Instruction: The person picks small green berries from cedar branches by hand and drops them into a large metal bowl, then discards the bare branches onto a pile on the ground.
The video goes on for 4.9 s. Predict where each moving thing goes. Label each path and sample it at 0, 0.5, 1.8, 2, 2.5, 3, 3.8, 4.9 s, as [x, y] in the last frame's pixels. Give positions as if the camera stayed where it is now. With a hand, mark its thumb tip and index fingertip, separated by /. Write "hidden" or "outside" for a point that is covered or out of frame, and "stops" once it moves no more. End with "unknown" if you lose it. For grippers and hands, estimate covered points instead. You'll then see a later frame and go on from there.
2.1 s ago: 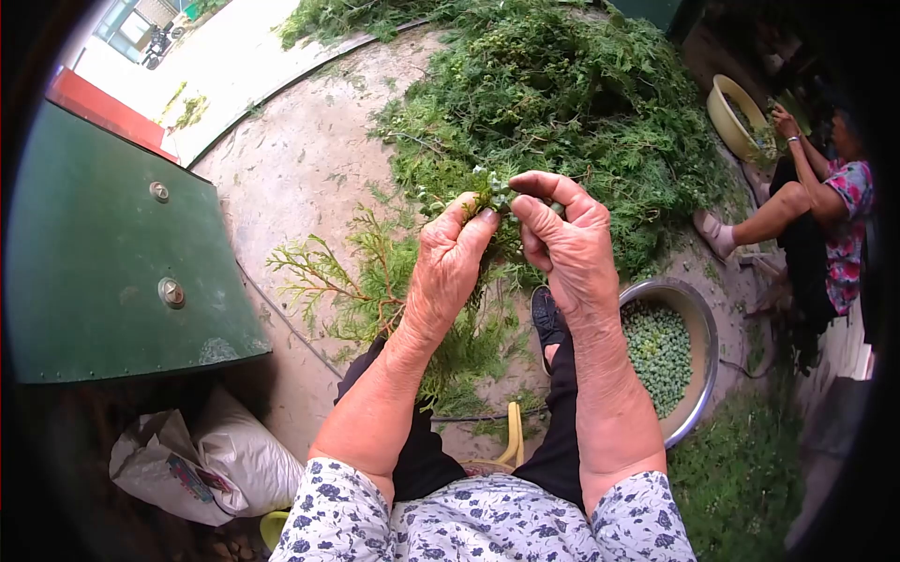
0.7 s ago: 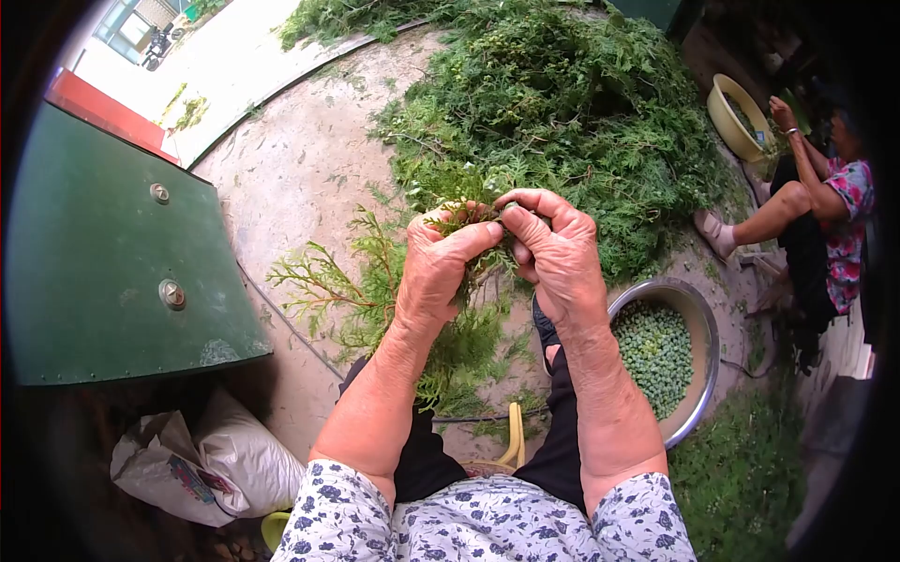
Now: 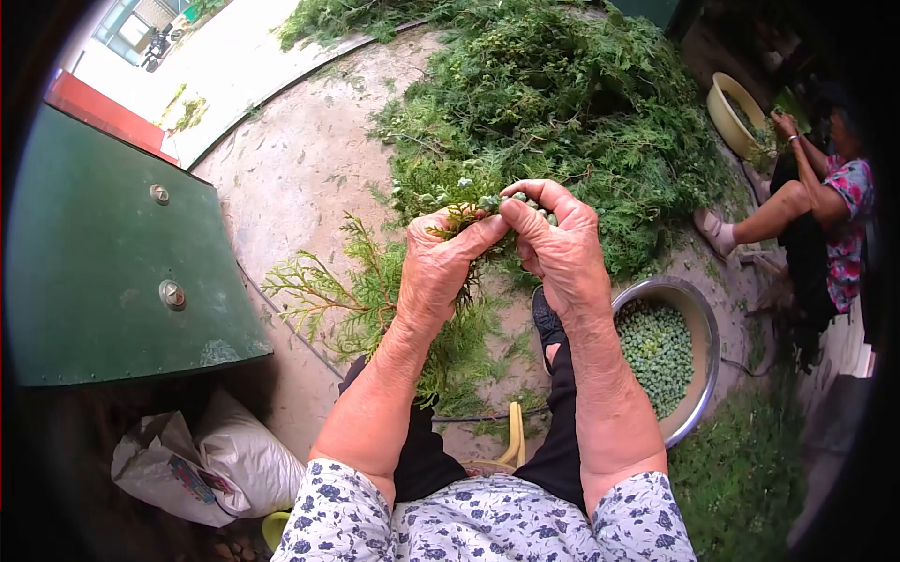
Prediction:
cedar branch: [412, 281] [422, 279] [414, 280] [414, 280] [416, 280] [412, 285] [433, 305] [413, 304]
handful of green berries: [537, 211] [550, 240] [536, 245] [528, 243] [528, 245] [529, 247] [708, 340] hidden
left hand: [502, 221]/[503, 214] [471, 198]/[472, 203] [481, 204]/[481, 203] [493, 214]/[490, 210] [479, 204]/[479, 203] [474, 205]/[472, 195] [474, 209]/[477, 207] [521, 249]/[520, 255]
right hand: [509, 199]/[506, 196] [541, 192]/[531, 185] [524, 196]/[510, 192] [509, 202]/[506, 199] [515, 205]/[508, 200] [518, 203]/[508, 209] [736, 319]/[716, 316] [512, 218]/[500, 220]

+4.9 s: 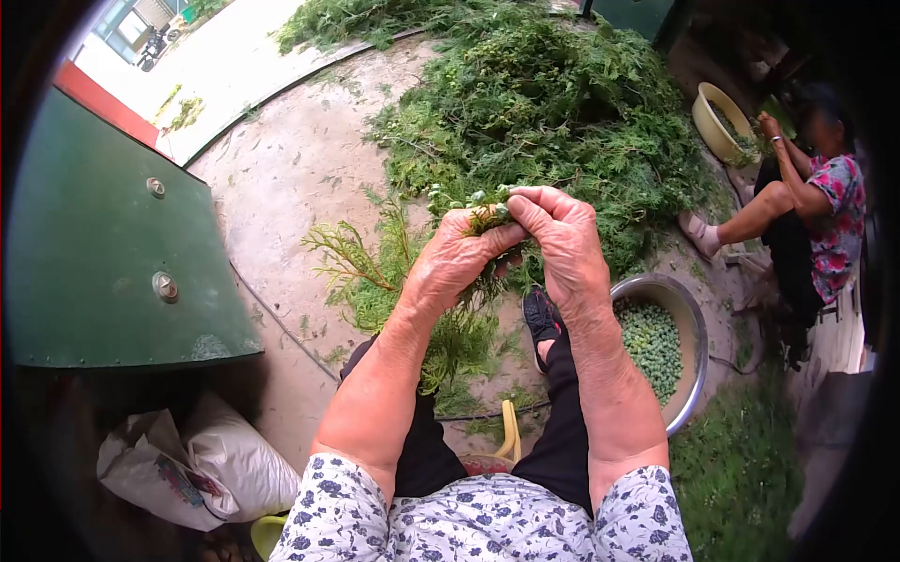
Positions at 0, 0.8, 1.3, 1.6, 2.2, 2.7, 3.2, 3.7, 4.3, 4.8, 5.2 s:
cedar branch: [422, 278] [426, 268] [428, 267] [428, 266] [431, 272] [482, 273] [476, 279] [493, 305] [481, 252] [420, 221] [443, 212]
left hand: [524, 225]/[522, 233] [499, 203]/[498, 199] [508, 211]/[508, 205] [515, 223]/[516, 218] [510, 205]/[510, 210] [515, 199]/[510, 198] [499, 191]/[500, 197] [518, 212]/[524, 221] [495, 158]/[532, 180] [328, 133]/[381, 132] [379, 150]/[346, 112]
right hand: [516, 195]/[505, 199] [543, 184]/[526, 184] [551, 184]/[537, 185] [532, 192]/[518, 195] [524, 196]/[525, 194] [567, 188]/[556, 185] [686, 259]/[683, 250] [680, 327]/[676, 319] [529, 233]/[528, 202] [485, 224]/[493, 212] [502, 208]/[508, 205]

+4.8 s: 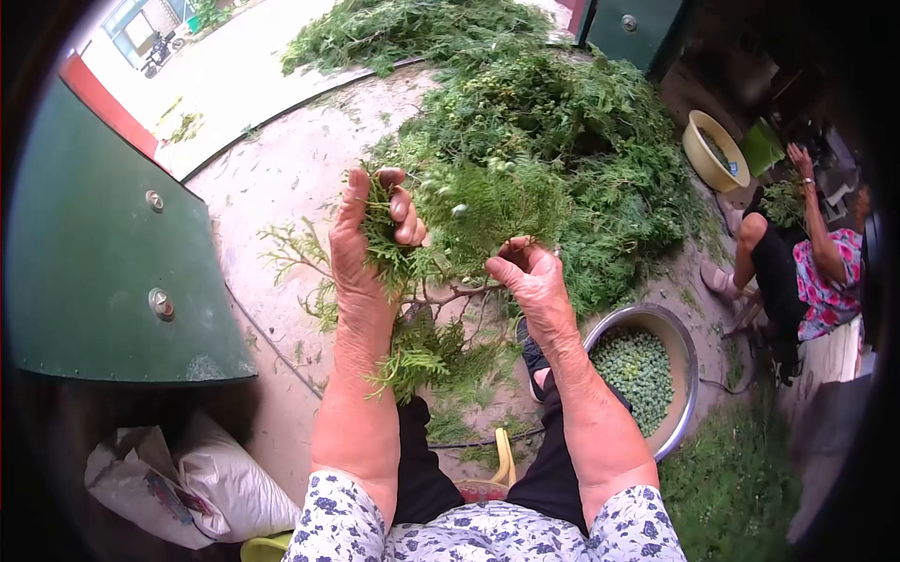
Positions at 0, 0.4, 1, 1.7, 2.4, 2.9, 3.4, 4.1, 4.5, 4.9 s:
cedar branch: [429, 260] [448, 250] [476, 257] [489, 225] [458, 228] [455, 224] [484, 217] [489, 214] [488, 220] [480, 227]
left hand: [346, 171]/[396, 173] [391, 188]/[362, 150] [489, 243]/[475, 245] [527, 225]/[530, 215] [500, 209]/[492, 195] [524, 224]/[513, 213] [537, 239]/[524, 218] [532, 243]/[524, 228] [538, 255]/[531, 244] [541, 253]/[531, 234]
right hand: [489, 262]/[496, 250] [505, 247]/[510, 243] [540, 239]/[536, 237] [518, 240]/[511, 231] [502, 270]/[491, 252] [586, 212]/[569, 197] [536, 236]/[538, 233] [545, 230]/[540, 219] stops

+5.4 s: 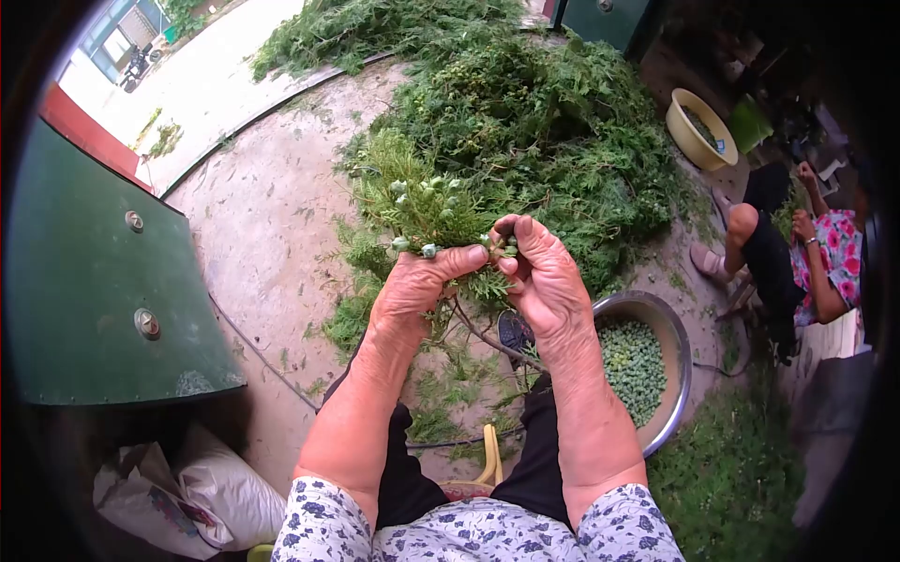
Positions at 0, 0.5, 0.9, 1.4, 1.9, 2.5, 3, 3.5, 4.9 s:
cedar branch: [419, 236] [421, 240] [405, 245] [412, 262] [403, 248] [413, 238] [447, 256] [441, 243] [456, 251]
handful of green berries: [506, 249] hidden hidden hidden hidden hidden hidden hidden [531, 250]
left hand: [484, 254]/[482, 245] [493, 257]/[480, 232] [485, 258]/[479, 240] [436, 218]/[445, 229] [432, 214]/[449, 222] [493, 253]/[487, 241] [458, 239]/[456, 228] [461, 241]/[462, 236] [477, 247]/[471, 235]
right hand: [530, 216]/[501, 225] [533, 216]/[524, 208] [487, 244]/[485, 241] [580, 204]/[562, 200] [487, 249]/[490, 226] [494, 237]/[495, 232] [477, 250]/[477, 258] [483, 239]/[486, 226] [546, 208]/[520, 216]

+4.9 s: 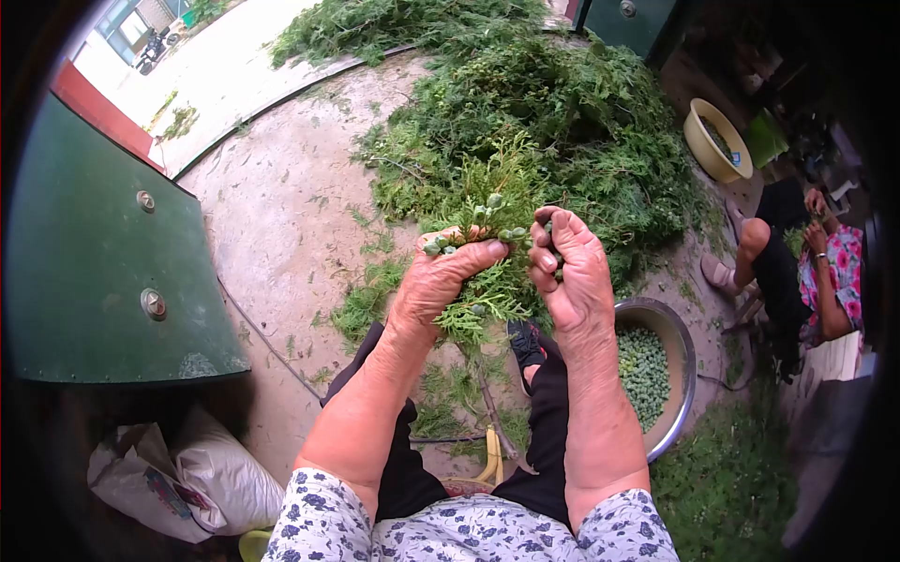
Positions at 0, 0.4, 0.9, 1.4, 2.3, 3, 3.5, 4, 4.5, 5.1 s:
cedar branch: [478, 246] [482, 242] [484, 242] [480, 242] [480, 242] [482, 242] [472, 235] [478, 240] [488, 251] [456, 229]
handful of green berries: [553, 250] [542, 268] [546, 270] [546, 251] [535, 252] [543, 250] [531, 249] [535, 272] [545, 258] [557, 244]
left hand: [499, 244]/[494, 231] [505, 255]/[501, 238] [505, 251]/[504, 241] [493, 235]/[488, 229] [508, 249]/[509, 243] [501, 233]/[512, 243] [485, 232]/[489, 230] [501, 241]/[505, 236] [526, 269]/[525, 258] [497, 244]/[500, 236]
right hand: [570, 209]/[543, 215] [536, 221]/[519, 238] [546, 219]/[533, 223] [564, 208]/[539, 215] [542, 221]/[528, 236] [559, 213]/[539, 229] [508, 234]/[507, 230] [533, 225]/[523, 236] [528, 220]/[516, 218] [569, 207]/[556, 205]

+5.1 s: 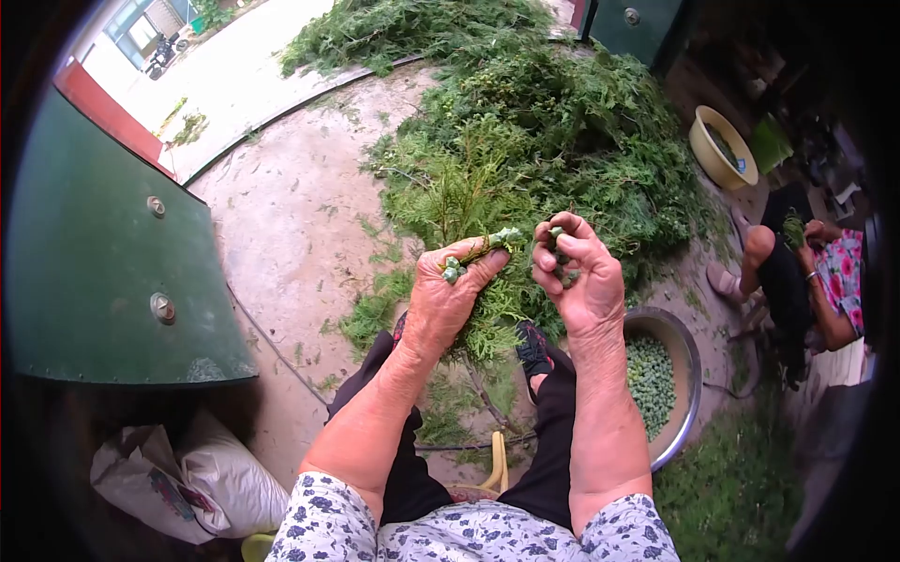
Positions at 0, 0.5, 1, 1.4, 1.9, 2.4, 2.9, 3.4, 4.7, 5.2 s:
cedar branch: [464, 242] [447, 245] [457, 251] [453, 248] [463, 251] [452, 248] [458, 282] [467, 390] [399, 406] [398, 417]
handful of green berries: [561, 256] [536, 256] [524, 262] [519, 267] [518, 271] [558, 247] [678, 344] [686, 416] hidden hidden
left hand: [504, 256]/[507, 248] [503, 271]/[495, 257] [500, 275]/[493, 272] [501, 270]/[496, 271] [501, 266]/[497, 263] [498, 253]/[495, 251] [498, 278]/[477, 261] [519, 396]/[508, 378] [519, 461]/[516, 437] [478, 469]/[478, 454]
right hand: [573, 220]/[560, 218] [507, 258]/[511, 248] [500, 268]/[502, 257] [528, 235]/[511, 246] [506, 246]/[502, 243] [570, 227]/[557, 225] [695, 325]/[684, 326] [702, 411]/[699, 401] [507, 472]/[506, 460] [532, 448]/[520, 441]

